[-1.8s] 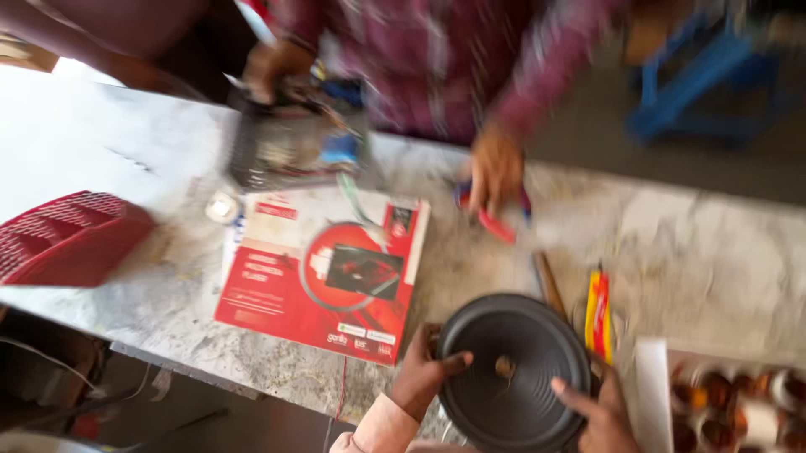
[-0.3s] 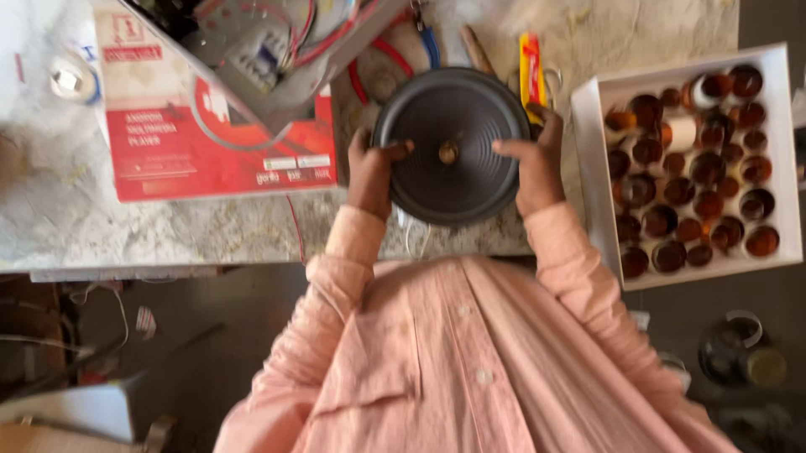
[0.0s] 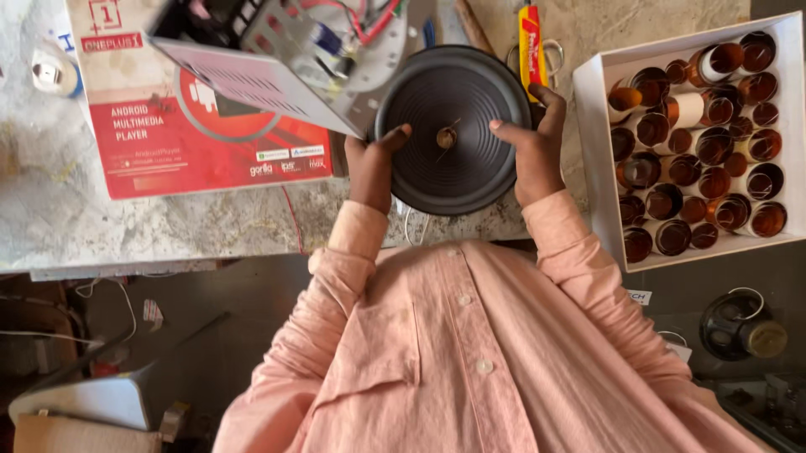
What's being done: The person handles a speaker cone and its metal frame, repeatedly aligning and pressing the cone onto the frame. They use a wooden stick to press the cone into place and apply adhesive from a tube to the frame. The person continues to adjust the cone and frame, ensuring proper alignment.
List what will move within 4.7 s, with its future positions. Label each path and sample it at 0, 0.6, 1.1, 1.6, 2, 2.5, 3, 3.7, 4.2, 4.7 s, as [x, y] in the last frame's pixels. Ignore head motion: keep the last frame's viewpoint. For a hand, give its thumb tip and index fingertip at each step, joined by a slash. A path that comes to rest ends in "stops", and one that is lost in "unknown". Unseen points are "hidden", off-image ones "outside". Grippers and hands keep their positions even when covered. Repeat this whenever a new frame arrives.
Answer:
black speaker cone with metal frame: [450, 131] [452, 136] [451, 134] [452, 142] [453, 135] [452, 133] [452, 134] [456, 140] [468, 127] [472, 106]
left hand: [408, 121]/[393, 92] [411, 131]/[387, 96] [410, 123]/[385, 98] [415, 119]/[388, 94] [412, 124]/[388, 97] [411, 124]/[387, 108] [411, 123]/[390, 108] [361, 82]/[377, 61] [361, 44]/[375, 36] unknown
right hand: [493, 118]/[531, 75] [504, 130]/[533, 84] [499, 123]/[533, 79] [493, 116]/[532, 68] [497, 124]/[532, 82] [495, 120]/[532, 80] [493, 112]/[529, 67] [552, 84]/[506, 90] [548, 51]/[523, 58] [571, 27]/[539, 41]

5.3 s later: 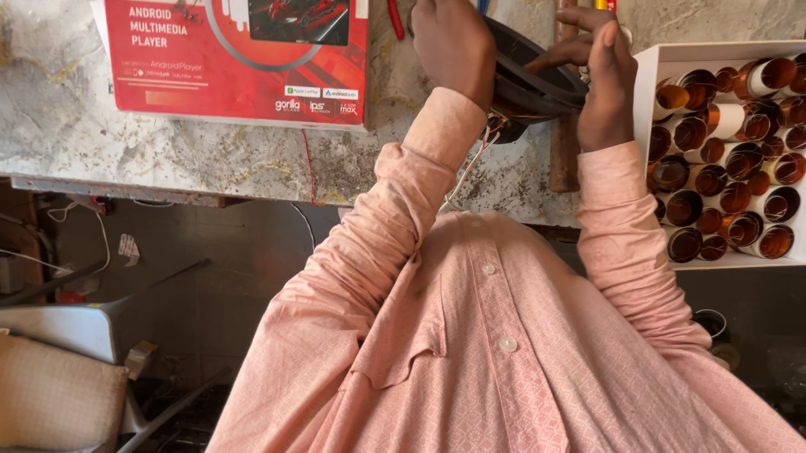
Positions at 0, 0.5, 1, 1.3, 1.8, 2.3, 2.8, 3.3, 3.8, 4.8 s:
black speaker cone with metal frame: [519, 73] [522, 80] [496, 93] [485, 105] stops
right hand: [622, 26]/[562, 11] [604, 35]/[543, 20] [609, 41]/[603, 16] [532, 68]/[580, 23] [510, 82]/outside [507, 82]/outside [554, 102]/[587, 41] [521, 114]/[561, 52] [517, 113]/[561, 50] [516, 108]/[560, 49]

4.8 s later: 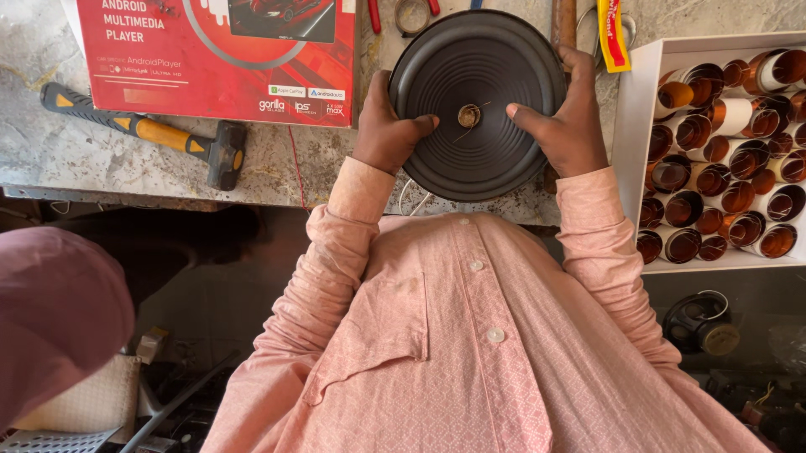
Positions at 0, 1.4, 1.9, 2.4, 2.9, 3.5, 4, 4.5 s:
left hand: [440, 114]/[408, 71] [438, 103]/[404, 67] [476, 76]/[459, 20] [475, 53]/[481, 10] [462, 61]/[472, 10] [460, 63]/[470, 13] [411, 99]/[408, 58] [437, 187]/[436, 170]
right hand: [510, 107]/[557, 44] [512, 97]/[559, 33] [524, 73]/[529, 29] [515, 54]/[519, 1] [535, 67]/[553, 18] [542, 147]/[566, 111] [556, 157]/[570, 126] [504, 196]/[517, 186]

